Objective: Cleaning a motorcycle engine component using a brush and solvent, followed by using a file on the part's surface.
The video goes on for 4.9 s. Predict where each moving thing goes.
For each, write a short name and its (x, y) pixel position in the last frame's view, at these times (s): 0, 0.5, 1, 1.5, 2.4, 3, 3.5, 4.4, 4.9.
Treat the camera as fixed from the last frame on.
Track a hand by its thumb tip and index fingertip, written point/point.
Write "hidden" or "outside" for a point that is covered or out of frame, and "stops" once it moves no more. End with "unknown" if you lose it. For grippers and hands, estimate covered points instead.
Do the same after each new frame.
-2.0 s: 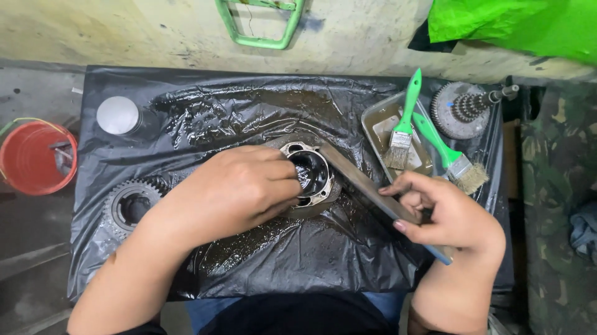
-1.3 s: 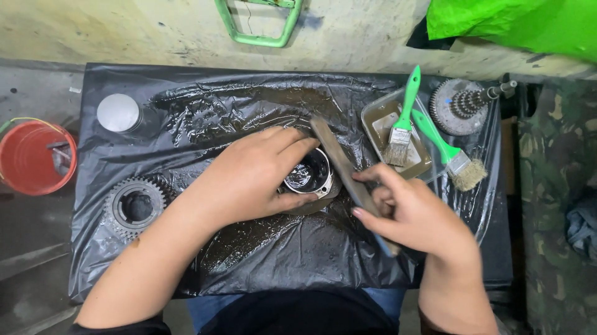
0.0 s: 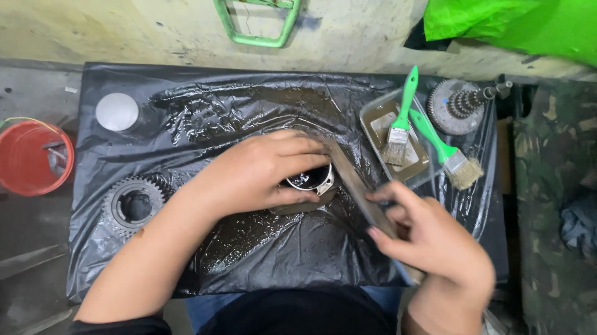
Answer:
wooden-handled wire brush: (373, 211) (360, 196) (348, 190) (346, 183) (349, 183) (333, 155) (334, 157) (361, 187) (373, 182)
left hand: (316, 202)/(330, 160) (316, 203)/(291, 178) (319, 199)/(308, 172) (319, 197)/(303, 181) stops
right hand: (371, 236)/(369, 206) (359, 221)/(359, 194) (343, 214)/(351, 192) (340, 206)/(347, 185) (350, 210)/(353, 184) (334, 181)/(335, 156) (337, 183)/(338, 157) (363, 210)/(361, 186) (377, 198)/(369, 177)

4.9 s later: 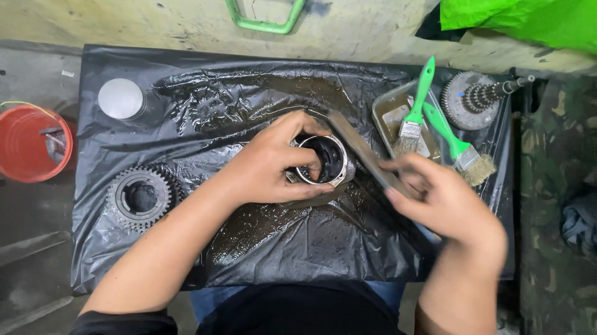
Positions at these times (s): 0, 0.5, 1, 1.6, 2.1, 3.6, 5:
wooden-handled wire brush: (384, 177) (385, 172) (388, 181) (369, 184) (369, 208) (356, 220) (362, 184)
right hand: (388, 194)/(381, 172) (390, 193)/(382, 168) (394, 201)/(387, 178) (365, 208)/(371, 184) (360, 230)/(372, 206) (344, 246)/(361, 185) (360, 200)/(353, 151)

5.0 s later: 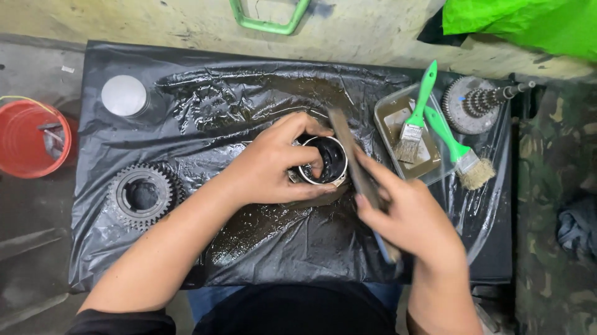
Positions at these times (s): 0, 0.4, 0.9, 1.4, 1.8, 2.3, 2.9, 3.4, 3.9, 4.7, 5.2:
wooden-handled wire brush: (364, 185) (384, 206) (376, 171) (392, 173) (385, 170) (372, 207) (374, 206) (376, 210) (380, 216) (373, 174) (379, 176)
right hand: (361, 201)/(355, 151) (388, 221)/(371, 173) (382, 183)/(370, 150) (409, 179)/(386, 153) (402, 181)/(382, 154) (367, 225)/(366, 185) (369, 221)/(368, 182) (369, 224)/(372, 183) (376, 230)/(374, 192) (372, 193)/(366, 156) (382, 192)/(370, 158)

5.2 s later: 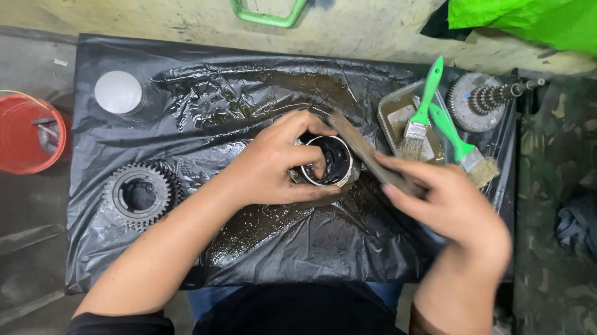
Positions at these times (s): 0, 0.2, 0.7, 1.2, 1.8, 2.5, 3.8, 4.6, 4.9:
wooden-handled wire brush: (385, 177) (359, 144) (358, 140) (368, 149) (380, 153) (357, 148) (366, 166) (403, 184) (358, 147)
right hand: (388, 193)/(376, 158) (360, 165)/(353, 130) (357, 158)/(351, 124) (375, 160)/(363, 137) (393, 161)/(380, 142) (369, 156)/(355, 134) (375, 175)/(364, 150) (412, 186)/(393, 169) (369, 153)/(352, 131)

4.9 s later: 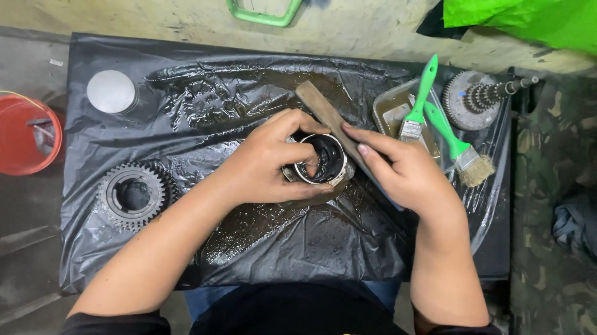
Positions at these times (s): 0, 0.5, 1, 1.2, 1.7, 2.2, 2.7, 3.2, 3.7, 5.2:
wooden-handled wire brush: (353, 145) (367, 201) (347, 224) (353, 203) (359, 224) (353, 166) (385, 208) (350, 177) (351, 172) (351, 149)
right hand: (363, 151)/(347, 129) (370, 210)/(367, 180) (346, 239)/(357, 209) (352, 217)/(361, 186) (361, 234)/(362, 198) (357, 167)/(346, 137) (387, 205)/(370, 177) (356, 180)/(354, 144) (358, 169)/(354, 137) (354, 146)/(337, 118)

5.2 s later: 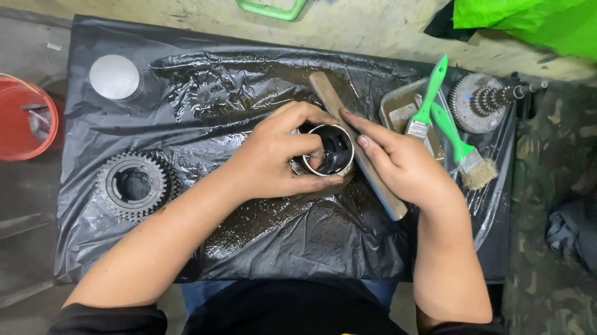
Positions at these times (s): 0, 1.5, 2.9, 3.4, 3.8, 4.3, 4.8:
wooden-handled wire brush: (358, 146) (362, 152) (361, 151) (361, 190) (350, 203) (356, 162) (354, 193)
right hand: (362, 143)/(345, 114) (366, 150)/(353, 124) (367, 153)/(351, 125) (367, 195)/(364, 161) (356, 211)/(359, 177) (364, 159)/(362, 128) (359, 198)/(361, 167)

